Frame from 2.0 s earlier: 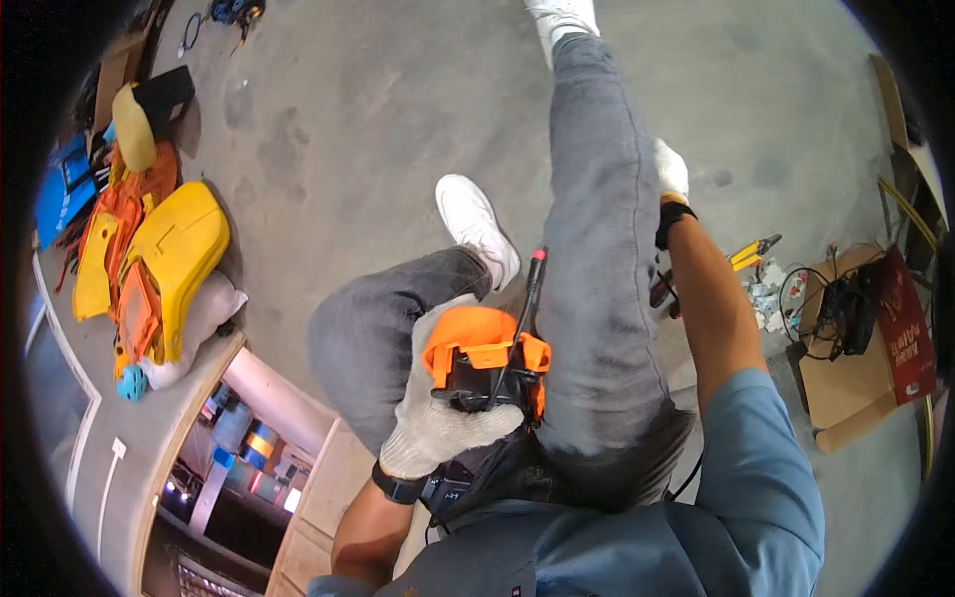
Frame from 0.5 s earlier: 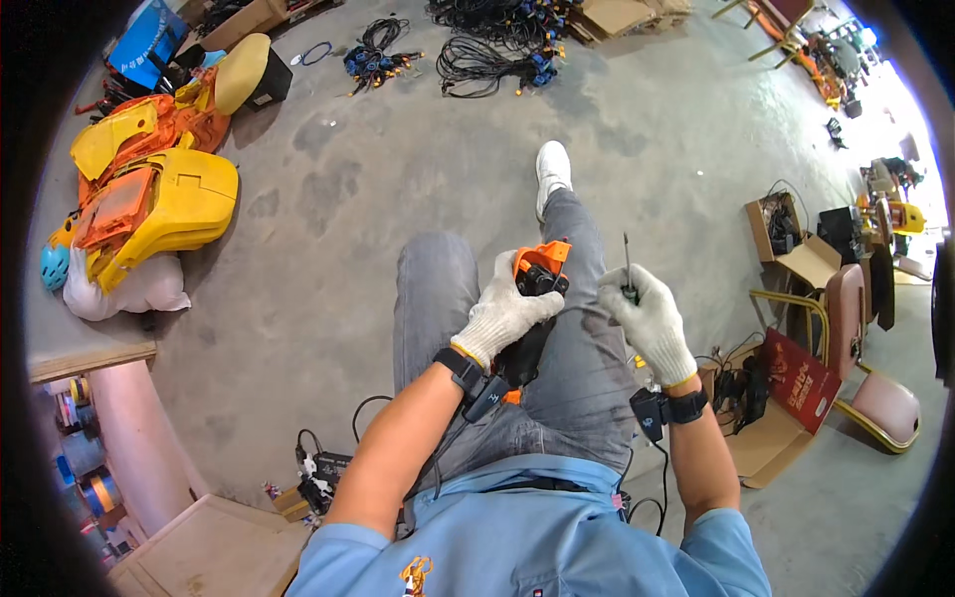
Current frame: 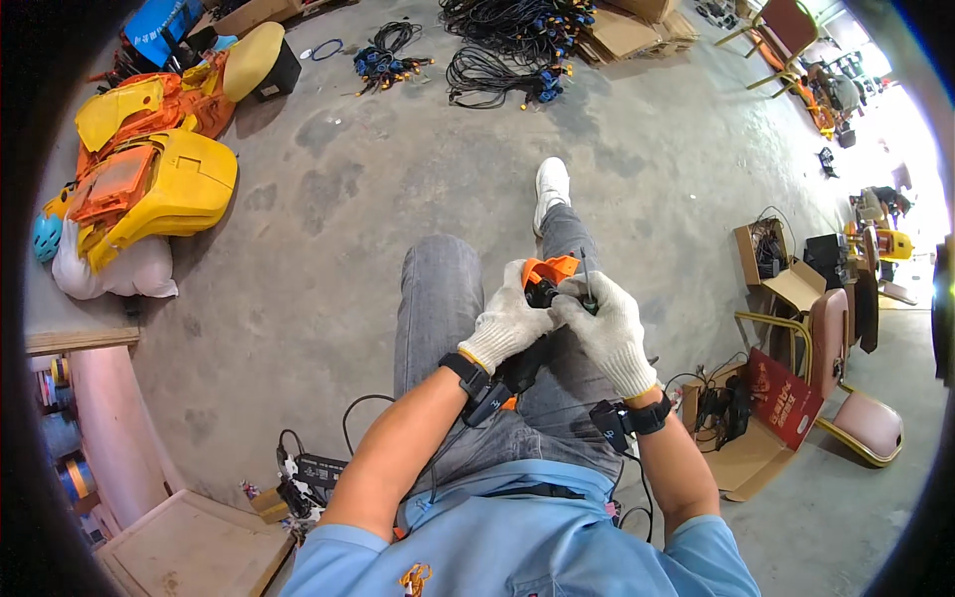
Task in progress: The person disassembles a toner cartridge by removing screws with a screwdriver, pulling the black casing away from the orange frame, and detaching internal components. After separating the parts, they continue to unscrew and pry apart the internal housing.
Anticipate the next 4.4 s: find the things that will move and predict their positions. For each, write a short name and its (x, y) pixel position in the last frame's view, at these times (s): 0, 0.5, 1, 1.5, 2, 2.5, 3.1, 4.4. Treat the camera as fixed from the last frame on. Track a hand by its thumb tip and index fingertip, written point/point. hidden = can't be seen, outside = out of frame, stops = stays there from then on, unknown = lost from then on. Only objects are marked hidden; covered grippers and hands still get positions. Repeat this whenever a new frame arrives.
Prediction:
orange and black cartridge assembly: (537, 306) (541, 300) (547, 292) (550, 291) (552, 292) (550, 292) (540, 284) (551, 284)
green-handled screwdriver: (588, 296) (583, 292) (589, 289) (592, 295) (594, 293) (592, 297) (627, 321) (597, 338)
right hand: (561, 304)/(564, 290) (556, 300)/(558, 284) (561, 302)/(560, 292) (564, 304)/(562, 294) (562, 304)/(567, 295) (560, 306)/(563, 289) (616, 336)/(622, 305) (608, 363)/(606, 328)

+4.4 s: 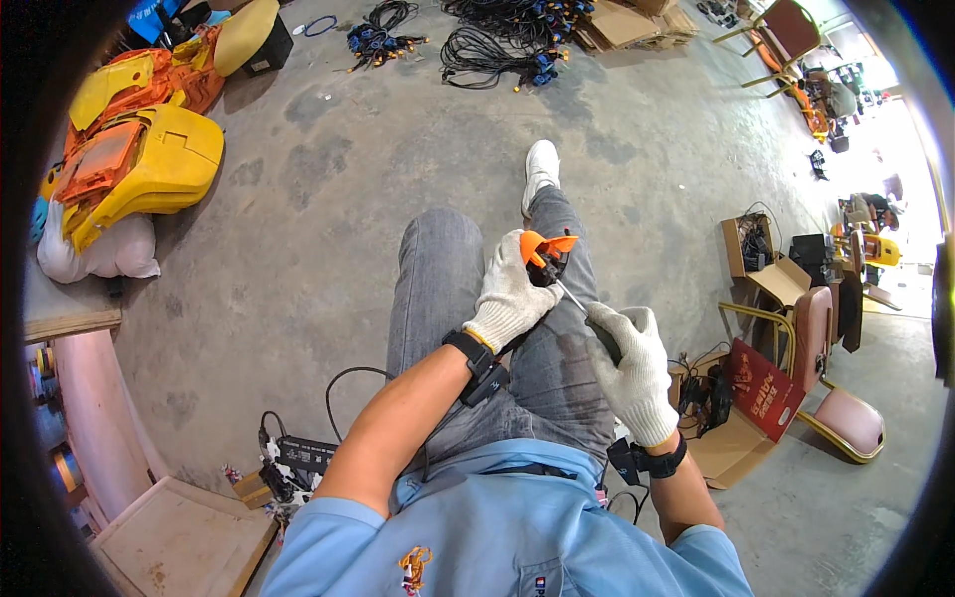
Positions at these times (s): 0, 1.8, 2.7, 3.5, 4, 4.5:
left hand: (555, 284)/(520, 233) (552, 283)/(516, 235) (552, 289)/(521, 237) (555, 289)/(524, 240) (563, 284)/(529, 244) (568, 277)/(533, 252)
right hand: (601, 345)/(600, 309) (611, 331)/(608, 302) (609, 334)/(596, 330) (599, 335)/(586, 328) (597, 355)/(594, 310) (586, 342)/(586, 309)

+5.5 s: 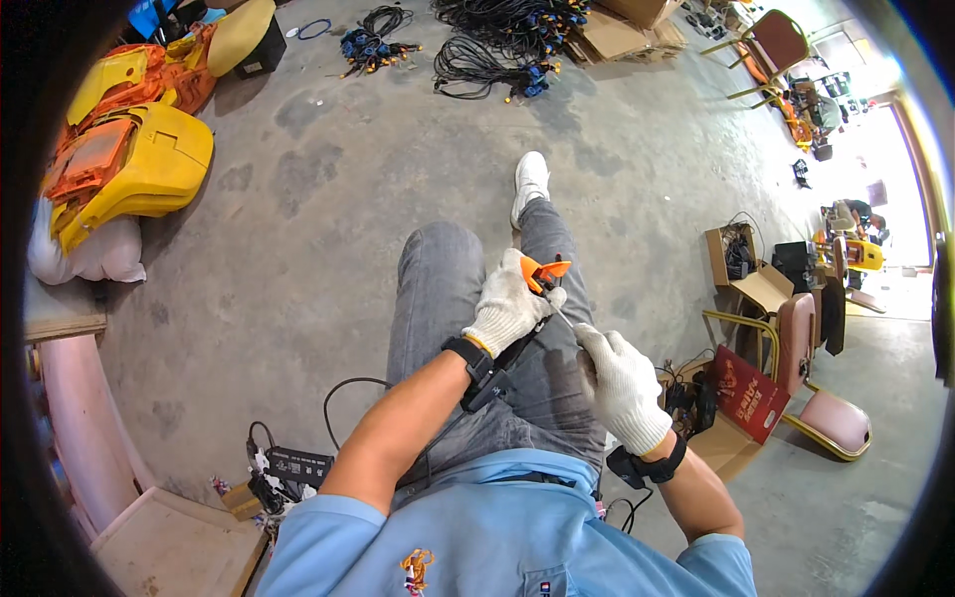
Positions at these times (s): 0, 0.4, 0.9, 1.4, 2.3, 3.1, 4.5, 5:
orange and black cartridge assembly: (540, 284) (542, 281) (528, 287) (533, 286) (538, 283) (535, 282) (517, 288) (515, 283)
green-handled screwdriver: (577, 336) (587, 337) (573, 341) (579, 341) (583, 337) (584, 336) (596, 324) (574, 310)
left hand: (560, 296)/(524, 271) (562, 293)/(528, 268) (547, 296)/(516, 272) (557, 292)/(526, 269) (556, 295)/(521, 265) (555, 293)/(519, 264) (544, 290)/(508, 259) (530, 245)/(504, 213)
right hand: (583, 362)/(582, 327) (597, 352)/(589, 331) (574, 374)/(575, 336) (583, 363)/(576, 347) (592, 352)/(582, 343) (602, 342)/(581, 336) (611, 338)/(591, 325) (552, 328)/(573, 290)

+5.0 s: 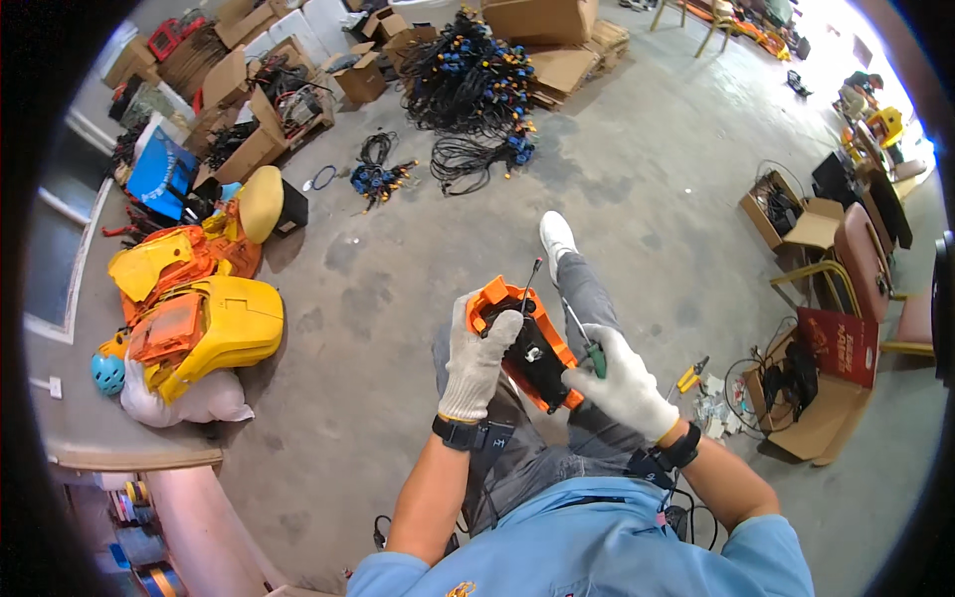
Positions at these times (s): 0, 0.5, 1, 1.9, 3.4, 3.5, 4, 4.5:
orange and black cartridge assembly: (525, 346) (527, 322) (556, 307) (582, 286) (609, 259) (596, 272) (542, 333) (528, 341)
green-handled screwdriver: (591, 349) (616, 399) (649, 336) (627, 350) (638, 326) (632, 332) (602, 365) hidden
left hand: (518, 314)/(497, 294) (458, 287)/(466, 278) (487, 319)/(501, 292) (555, 351)/(540, 307) (566, 403)/(570, 401) (527, 408)/(528, 390) (487, 371)/(534, 339) (525, 380)/(544, 361)
right hand: (572, 373)/(587, 332) (595, 363)/(579, 370) (647, 299)/(634, 300) (632, 285)/(616, 294) (629, 280)/(619, 252) (624, 280)/(608, 257) (579, 334)/(546, 321) (555, 338)/(531, 326)

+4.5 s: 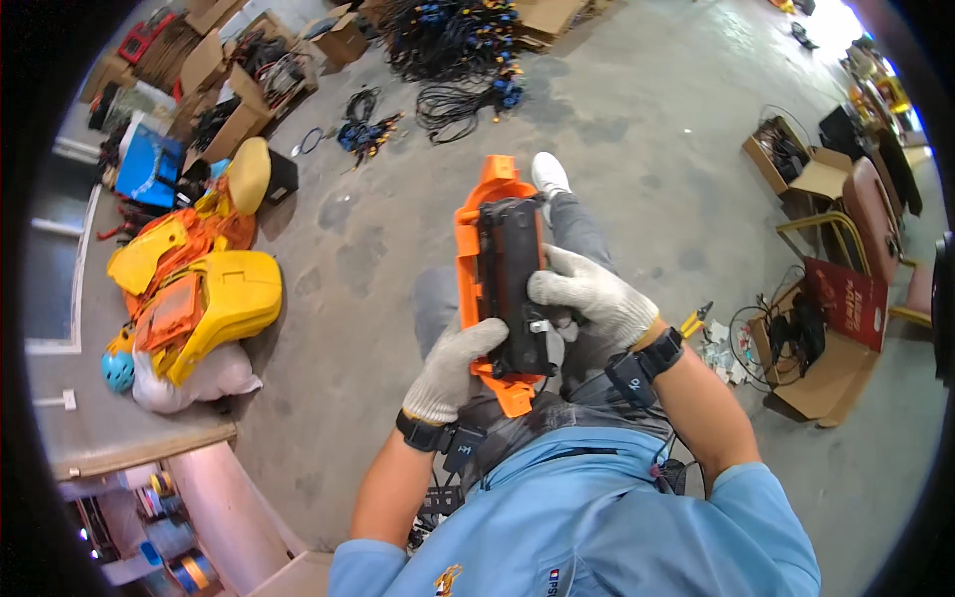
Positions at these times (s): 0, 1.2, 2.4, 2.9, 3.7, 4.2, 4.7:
orange and black cartridge assembly: (506, 284) (423, 279) (478, 275) (487, 262) (490, 265) (485, 276) (484, 279)
thin dark-handled screwdriver: hidden (645, 354) (674, 278) (647, 226) (529, 290) (511, 291) (502, 300)
left hand: (502, 325)/(527, 305) (419, 285)/(449, 312) (466, 304)/(499, 290) (477, 281)/(496, 268) (487, 288)/(501, 279) (493, 307)/(496, 279) (486, 308)/(489, 281)
right hand: (530, 279)/(511, 268) (578, 315)/(585, 330) (657, 275)/(658, 282) (621, 246)/(620, 240) (506, 296)/(512, 284) (498, 306)/(501, 297) (495, 318)/(500, 308)

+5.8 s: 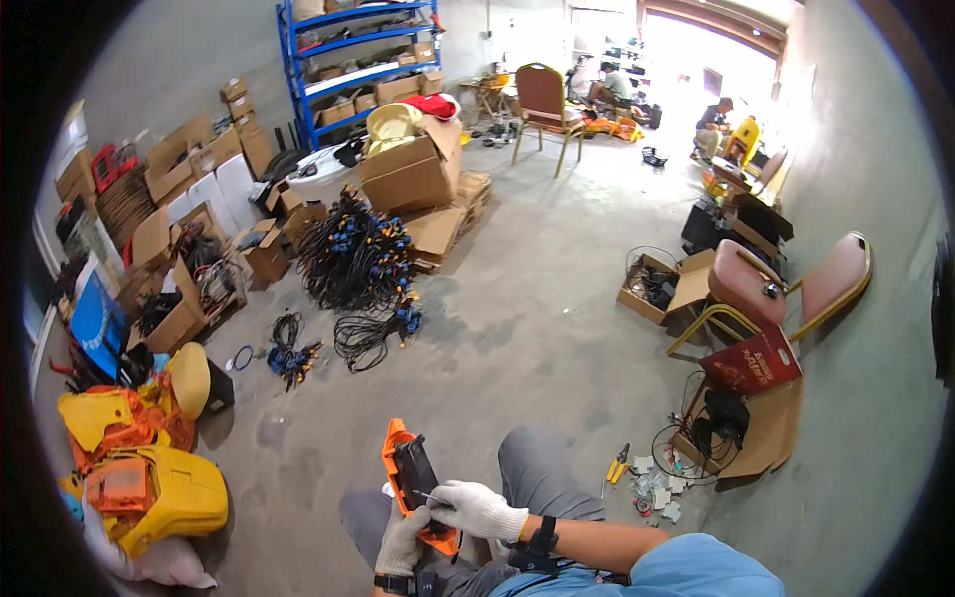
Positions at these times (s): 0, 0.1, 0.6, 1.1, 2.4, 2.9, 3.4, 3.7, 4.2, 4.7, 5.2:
thin dark-handled screwdriver: (436, 500) (440, 498) (445, 493) (449, 491) hidden (469, 501) (457, 511) (455, 516) (445, 520) (436, 522) (429, 523)
right hand: (435, 514)/(434, 505) (436, 512)/(434, 503) (442, 508)/(441, 501) (448, 508)/(446, 499) (453, 513)/(450, 504) (460, 518)/(452, 509) (451, 520)/(442, 509) (448, 522)/(441, 511) (449, 515)/(441, 507) (439, 525)/(438, 519) (435, 528)/(433, 521)

